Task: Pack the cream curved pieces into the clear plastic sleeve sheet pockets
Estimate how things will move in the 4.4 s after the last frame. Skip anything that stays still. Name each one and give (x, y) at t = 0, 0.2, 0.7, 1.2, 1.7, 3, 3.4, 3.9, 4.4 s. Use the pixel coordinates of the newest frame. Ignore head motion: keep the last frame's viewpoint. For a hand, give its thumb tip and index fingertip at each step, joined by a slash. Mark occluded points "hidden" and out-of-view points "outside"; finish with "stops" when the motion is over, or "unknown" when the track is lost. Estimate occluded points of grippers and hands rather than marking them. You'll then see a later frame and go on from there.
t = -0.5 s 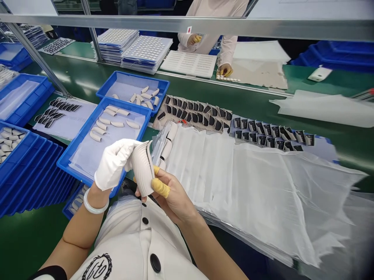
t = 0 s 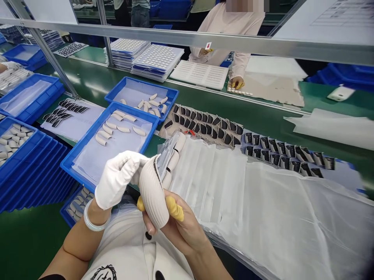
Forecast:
cream curved ribbed piece: (153, 192) (151, 186) (166, 183) (161, 181) (163, 175) (153, 172) (156, 178) (165, 176) (190, 179)
left hand: (138, 156)/(145, 164) (148, 161)/(147, 161) (165, 189)/(161, 155) (159, 155)/(154, 154) (169, 180)/(165, 148) (153, 158)/(153, 150) (154, 152)/(148, 157) (163, 157)/(156, 161) (189, 163)/(188, 164)
right hand: (171, 197)/(144, 203) (167, 189)/(144, 196) (172, 181)/(153, 190) (161, 187)/(150, 185) (174, 178)/(154, 180) (154, 181)/(153, 178) (178, 183)/(166, 183) (177, 183)/(176, 188) (188, 191)/(197, 194)

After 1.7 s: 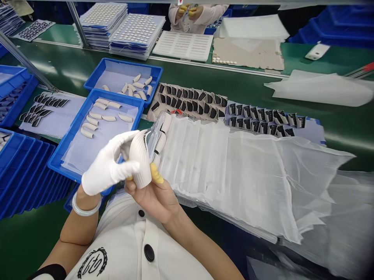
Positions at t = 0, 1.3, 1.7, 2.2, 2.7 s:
cream curved ribbed piece: (140, 160) (133, 159) (138, 163) (149, 160) (175, 158)
left hand: (146, 164)/(141, 132) (130, 144)/(130, 136) (134, 138)/(130, 144) (146, 141)/(140, 146) (174, 142)/(173, 144)
right hand: (151, 161)/(133, 166) (134, 167)/(136, 164) (158, 165)/(148, 167) (158, 165)/(160, 169) (174, 170)/(184, 171)

